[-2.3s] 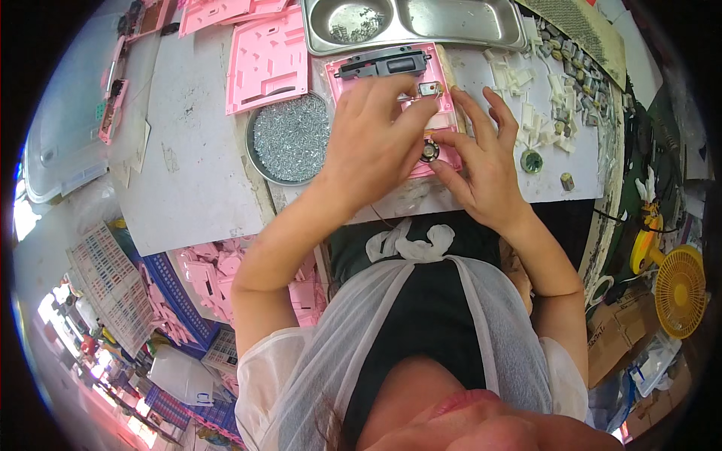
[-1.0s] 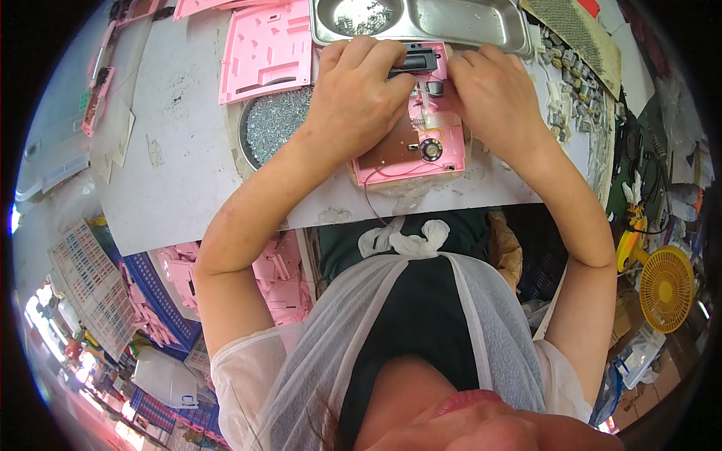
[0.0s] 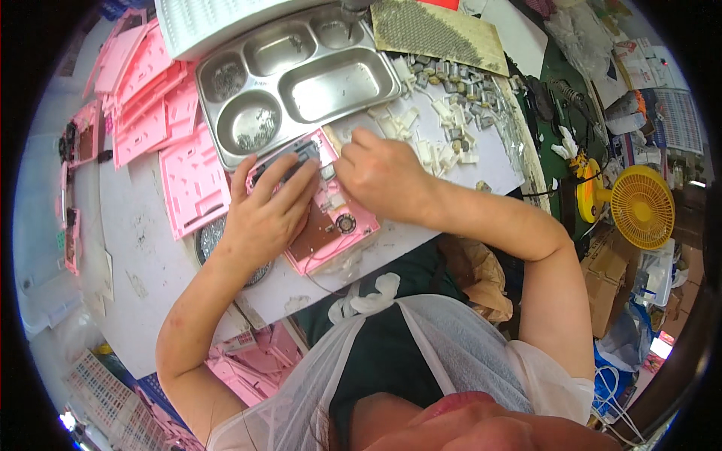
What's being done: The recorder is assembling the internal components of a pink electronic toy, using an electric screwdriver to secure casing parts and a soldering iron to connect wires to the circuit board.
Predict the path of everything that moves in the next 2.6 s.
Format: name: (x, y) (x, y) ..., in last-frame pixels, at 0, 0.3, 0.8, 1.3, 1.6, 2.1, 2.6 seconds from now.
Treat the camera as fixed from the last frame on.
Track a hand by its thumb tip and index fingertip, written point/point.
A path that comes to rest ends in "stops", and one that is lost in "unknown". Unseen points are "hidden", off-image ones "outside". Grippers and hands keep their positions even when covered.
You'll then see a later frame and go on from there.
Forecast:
pink back cover: hidden hidden hidden hidden hidden (371, 109) (190, 201)
left hand: (301, 206)/(310, 178) (301, 227)/(307, 192) (310, 231)/(316, 194) (309, 233)/(319, 196) (306, 233)/(313, 192) (310, 225)/(317, 165) (193, 197)/(201, 168)
right hand: (353, 179)/(354, 174) (359, 175)/(354, 164) (131, 52)/(124, 43) (115, 47)/(110, 44) unknown

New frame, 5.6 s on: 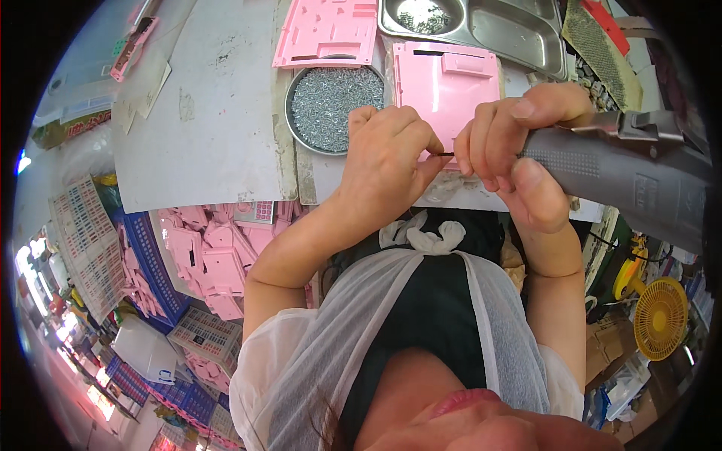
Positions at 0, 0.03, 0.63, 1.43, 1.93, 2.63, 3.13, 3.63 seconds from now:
gray electric screwdriver: (609, 169) (608, 170) (608, 165) (602, 231) (648, 228) (649, 149) (621, 118) (671, 171)
left hand: (437, 159)/(433, 152) (437, 158)/(432, 152) (380, 118)/(371, 103) (332, 90)/(323, 98) (465, 170)/(465, 165) (474, 137)/(450, 132) (467, 133)/(463, 124) (507, 134)/(495, 128)
right hand: (519, 169)/(514, 94) (515, 168)/(511, 95) (517, 152)/(522, 90) (520, 189)/(532, 170) (605, 230)/(628, 159) (582, 118)/(590, 77) (540, 101)/(543, 63) (634, 167)/(650, 87)

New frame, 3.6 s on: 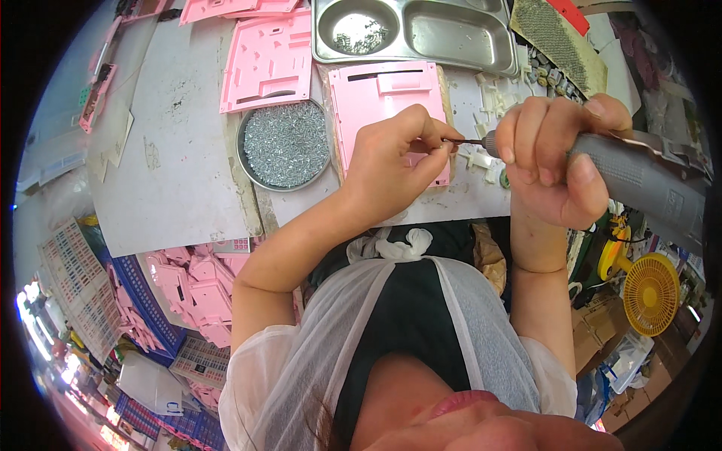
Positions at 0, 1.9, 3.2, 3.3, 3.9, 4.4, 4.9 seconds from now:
gray electric screwdriver: (626, 178) (603, 108) (371, 69) (373, 67) outside outside (413, 32)
left hand: (450, 148)/(436, 144) (396, 117)/(394, 107) (337, 144)/(328, 139) (337, 144)/(327, 139) (304, 131)/(292, 136) (335, 123)/(327, 118) (356, 135)/(341, 129)
right hand: (579, 177)/(596, 84) (520, 80)/(516, 39) (315, 121)/(291, 60) (315, 121)/(294, 62) (340, 26)/outside (331, 34)/(297, 0) (339, 91)/(310, 41)

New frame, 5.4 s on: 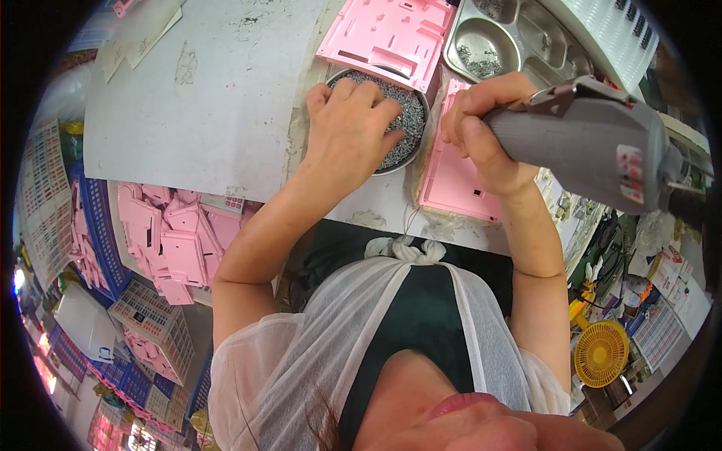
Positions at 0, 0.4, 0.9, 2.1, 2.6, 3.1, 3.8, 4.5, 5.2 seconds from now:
pink back cover: (463, 158) (463, 158) (463, 158) (134, 248) hidden hidden hidden hidden hidden
gray electric screwdriver: (581, 144) (623, 164) (607, 234) (647, 206) (656, 206) (648, 207) (637, 157) (618, 108) (618, 108)
pink toy casing with circuit board: hidden hidden hidden hidden hidden hidden (480, 177) (480, 157) (482, 159)
left hand: (395, 126)/(393, 119) (407, 140)/(404, 134) (425, 193)/(437, 185) (143, 266)/(146, 270) (106, 158)/(81, 166) unknown
right hand: (454, 122)/(466, 102) (534, 154)/(532, 97) (531, 259)/(544, 208) (614, 298)/(637, 262) (633, 241)/(641, 189) (641, 197)/(650, 144) (511, 169)/(502, 154) (488, 156)/(503, 155) (510, 214)/(516, 211)

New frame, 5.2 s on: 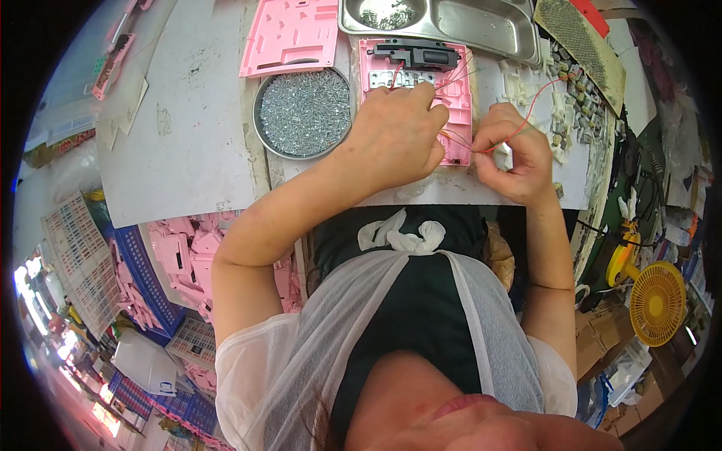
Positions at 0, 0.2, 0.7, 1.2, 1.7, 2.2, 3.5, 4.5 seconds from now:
left hand: (429, 136)/(430, 122) (431, 134)/(428, 119) (429, 132)/(439, 116) (417, 194)/(438, 179) (365, 169)/(359, 174) (376, 172)/(377, 156) stops
right hand: (477, 151)/(478, 144) (499, 154)/(502, 146) (427, 253)/(431, 246) (441, 188)/(436, 163) (404, 182)/(394, 158) (391, 177)/(398, 164) (459, 143)/(463, 134) (458, 138)/(469, 132)

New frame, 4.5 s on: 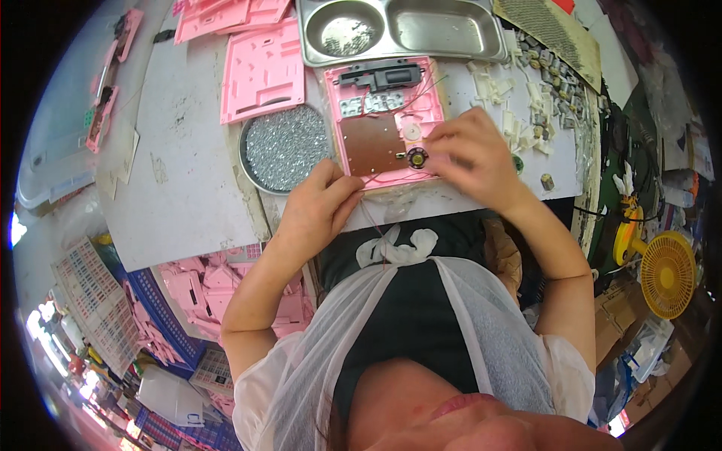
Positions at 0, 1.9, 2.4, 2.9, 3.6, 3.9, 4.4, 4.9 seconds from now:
white plastic latch: hidden (463, 158) (498, 124) (424, 131) stops
small silver motor: hidden hidden hidden hidden hidden hidden (522, 69) (515, 115)
left hand: (358, 195)/(359, 184) (417, 152)/(425, 152) (418, 148)/(414, 141) (391, 156)/(392, 148) (396, 163)/(406, 147) (396, 167)/(416, 143) (405, 159)/(421, 133) (504, 118)/(497, 112)
right hand: (436, 150)/(446, 142) (469, 165)/(453, 126) (503, 139)/(490, 116) (444, 140)/(434, 120) (514, 111)/(513, 98) (539, 91)/(538, 84) (527, 75)/(526, 56) (509, 132)/(516, 103)

